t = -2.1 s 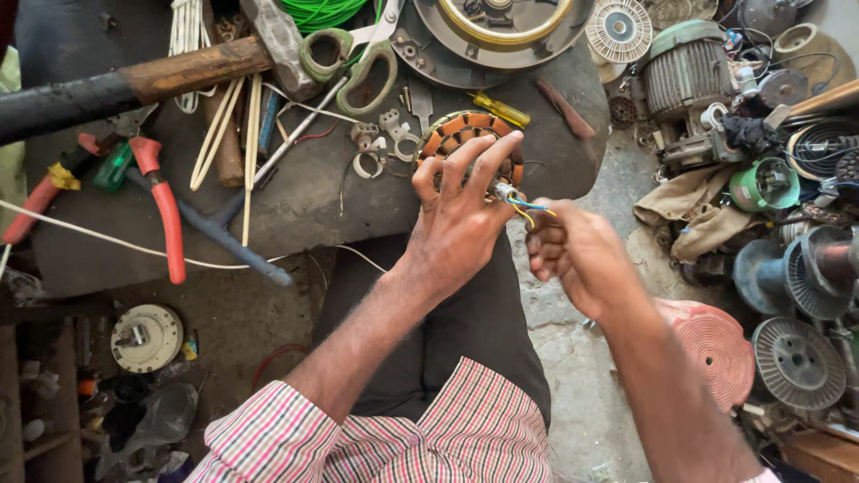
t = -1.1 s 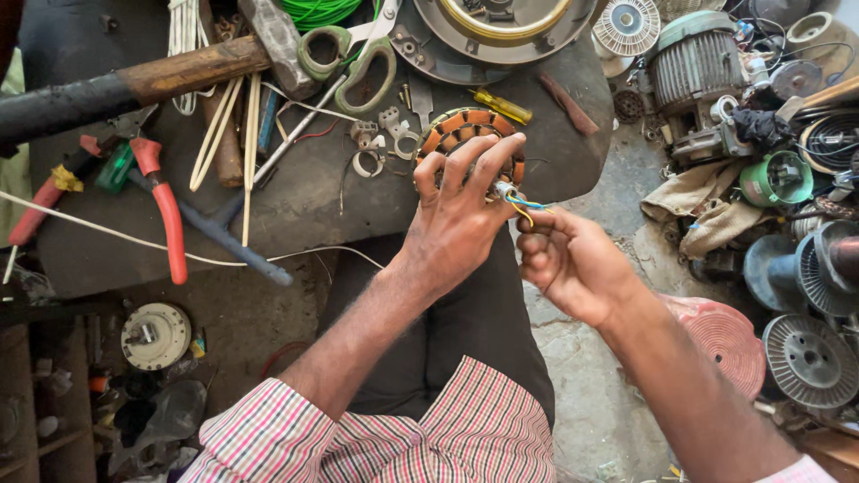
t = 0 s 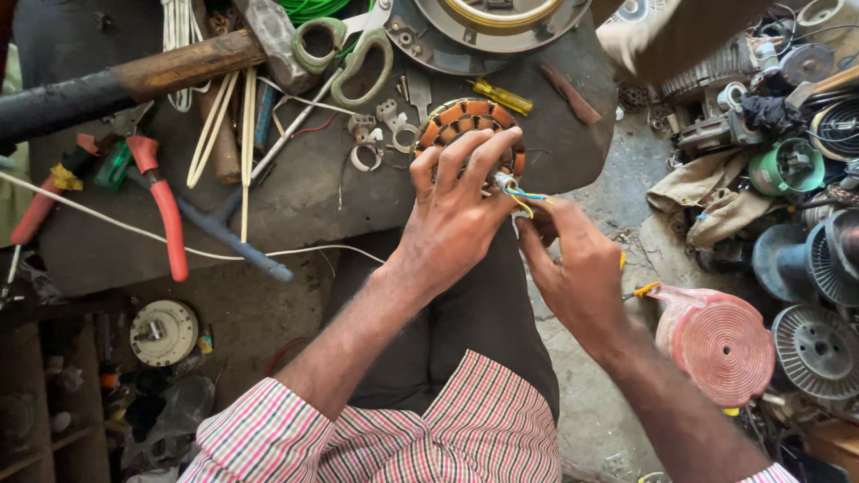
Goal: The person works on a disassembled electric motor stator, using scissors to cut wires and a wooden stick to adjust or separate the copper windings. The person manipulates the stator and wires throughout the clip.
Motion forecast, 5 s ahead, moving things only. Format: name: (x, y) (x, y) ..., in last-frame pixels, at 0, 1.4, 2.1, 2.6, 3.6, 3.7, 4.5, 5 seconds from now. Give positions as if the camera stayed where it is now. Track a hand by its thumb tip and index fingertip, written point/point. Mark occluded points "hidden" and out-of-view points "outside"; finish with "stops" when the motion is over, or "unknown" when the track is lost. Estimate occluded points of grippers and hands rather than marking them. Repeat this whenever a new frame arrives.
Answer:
left hand: (507, 209)/(515, 187) (510, 219)/(514, 207) (512, 219)/(516, 206) (510, 218)/(514, 208) (502, 216)/(504, 208) (502, 216)/(508, 206) (505, 211)/(513, 199) (504, 210)/(512, 200)
right hand: (522, 225)/(532, 201) (539, 224)/(540, 233) (538, 226)/(541, 215) (534, 229)/(547, 203) (533, 231)/(540, 208) (524, 226)/(532, 204) (534, 217)/(536, 202) (540, 222)/(548, 210)

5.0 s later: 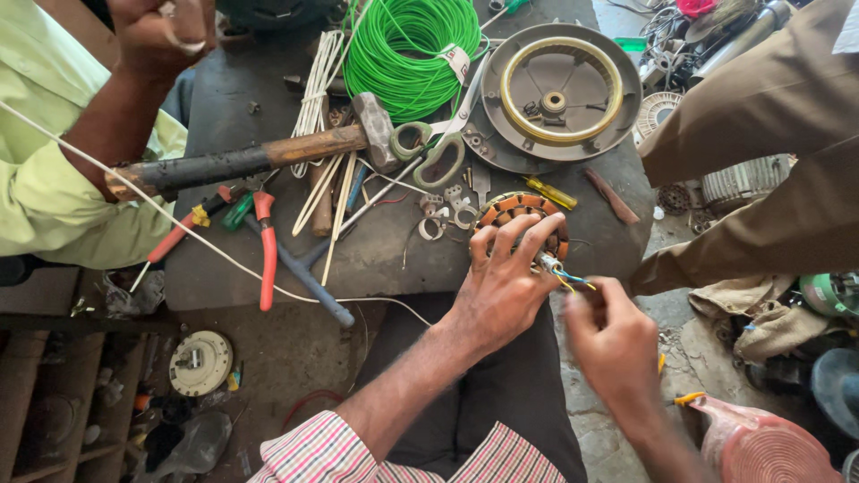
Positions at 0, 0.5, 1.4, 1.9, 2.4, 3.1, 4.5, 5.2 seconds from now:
left hand: (547, 287)/(555, 278) (547, 288)/(551, 278) (545, 292)/(537, 280) (546, 295)/(544, 266) (551, 292)/(539, 266) (547, 291)/(533, 270) (549, 290)/(537, 270) (554, 294)/(542, 269)
right hand: (577, 301)/(585, 291) (566, 300)/(572, 282) (559, 292)/(566, 281) (571, 287)/(572, 262) (563, 279)/(565, 258) (557, 266)/(558, 256) (561, 282)/(562, 261) (569, 287)/(582, 264)

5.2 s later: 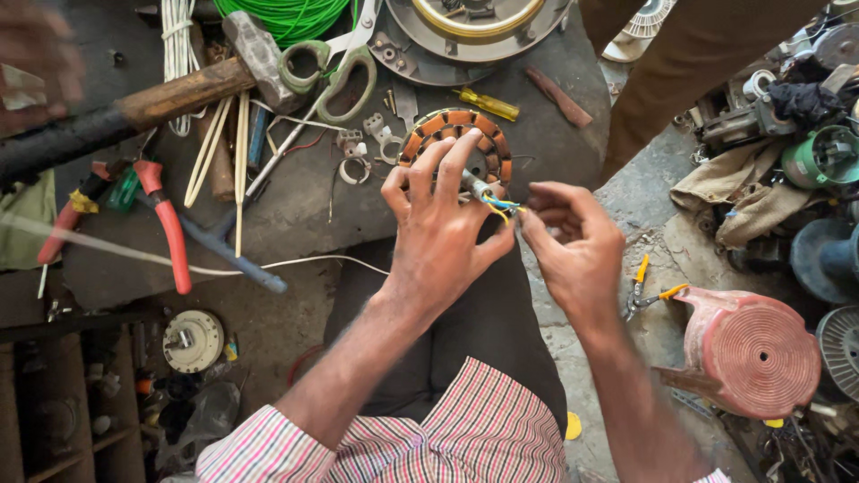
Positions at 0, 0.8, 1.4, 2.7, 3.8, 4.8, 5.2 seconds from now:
left hand: (505, 225)/(487, 199) (442, 212)/(446, 185) (452, 220)/(456, 190) (480, 208)/(469, 196) (484, 211)/(467, 205) (433, 220)/(438, 193) (422, 210)/(439, 190)
right hand: (523, 213)/(534, 185) (459, 208)/(471, 181) (531, 213)/(532, 187) (497, 204)/(499, 190) (501, 211)/(505, 194) (472, 220)/(485, 194) (461, 206)/(468, 188)

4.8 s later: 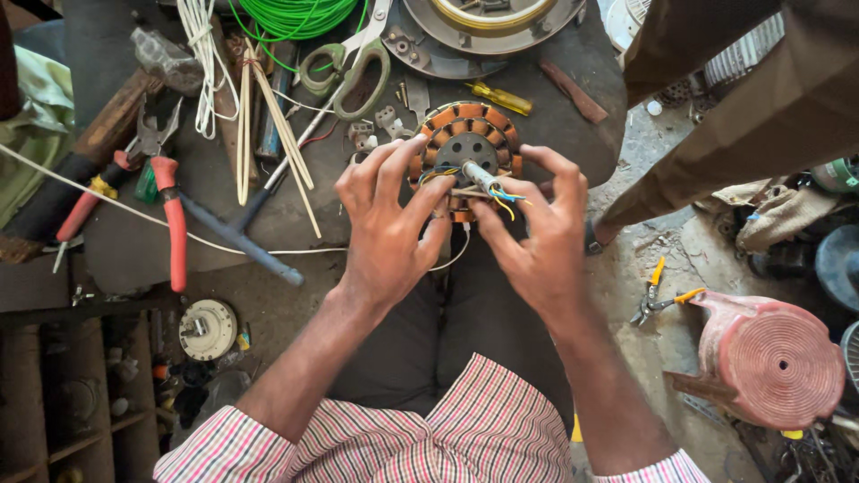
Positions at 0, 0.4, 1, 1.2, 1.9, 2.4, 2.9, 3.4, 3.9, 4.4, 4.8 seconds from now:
left hand: (440, 207)/(446, 180) (430, 197)/(447, 177) (478, 221)/(477, 197) (499, 210)/(495, 186) (493, 196)/(478, 184) (494, 199)/(483, 184) (492, 197)/(483, 182) (497, 198)/(479, 189) (495, 197)/(481, 190) (473, 213)/(461, 191) (441, 206)/(446, 186)
right hand: (480, 208)/(494, 183) (470, 194)/(477, 176) (527, 200)/(537, 179) (518, 196)/(522, 179) (512, 199)/(516, 182) (512, 198)/(515, 180) (515, 198)/(514, 175) (511, 200)/(514, 183) (516, 201)/(515, 181) (519, 204)/(530, 176) (469, 201)/(479, 173)

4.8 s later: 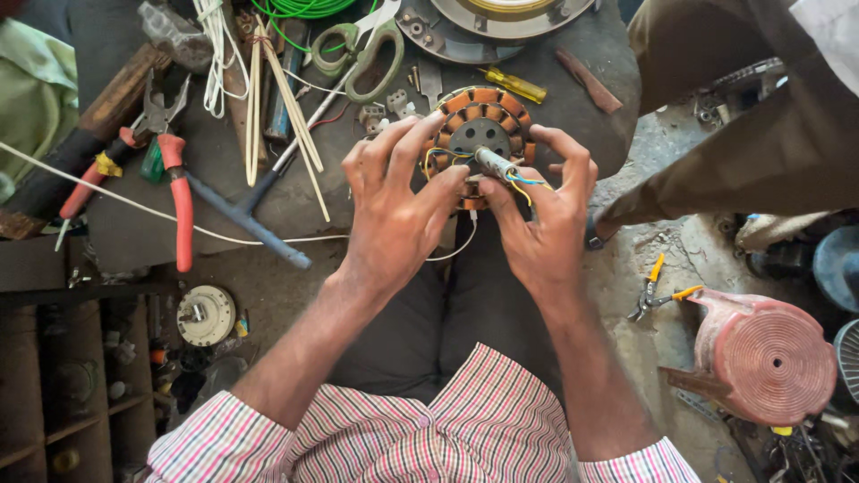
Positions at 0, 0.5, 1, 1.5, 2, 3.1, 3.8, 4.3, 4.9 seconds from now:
left hand: (452, 191)/(458, 171) (443, 190)/(456, 173) (446, 195)/(458, 170) (455, 192)/(459, 175) (495, 202)/(496, 178) (501, 183)/(497, 173) (507, 186)/(503, 173) (507, 183)/(495, 179) (432, 210)/(420, 168)
right hand: (480, 186)/(492, 158) (479, 191)/(489, 164) (534, 192)/(552, 170) (530, 189)/(533, 171) (532, 185)/(534, 170) (522, 182)/(530, 169) (527, 177)/(541, 165) (529, 177)/(545, 163) (524, 199)/(539, 191)

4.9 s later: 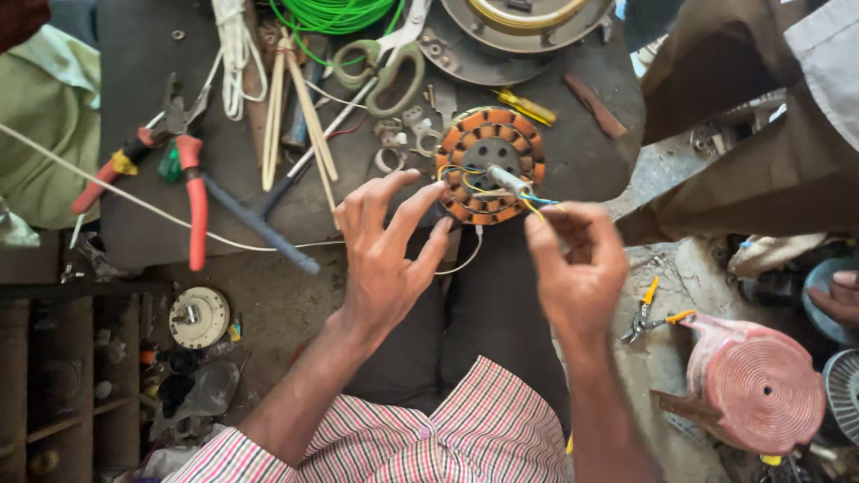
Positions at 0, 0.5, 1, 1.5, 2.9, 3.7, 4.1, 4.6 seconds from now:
tied bunch of thin cream sticks: (293, 111) (293, 111) (293, 111) (293, 111) (293, 111) (277, 121) (206, 115) (207, 109)
left hand: (445, 225)/(437, 184) (441, 231)/(436, 205) (424, 234)/(429, 206) (451, 239)/(466, 219) (403, 241)/(406, 200) (327, 199)/(315, 210) (192, 164)/(185, 153) (177, 147)/(183, 132)
right hand: (535, 218)/(550, 211) (454, 218)/(460, 206) (469, 244)/(476, 241) (481, 244)/(483, 238) (509, 262)/(509, 248) (398, 275)/(397, 259) (381, 269)/(380, 251) (517, 237)/(522, 223)

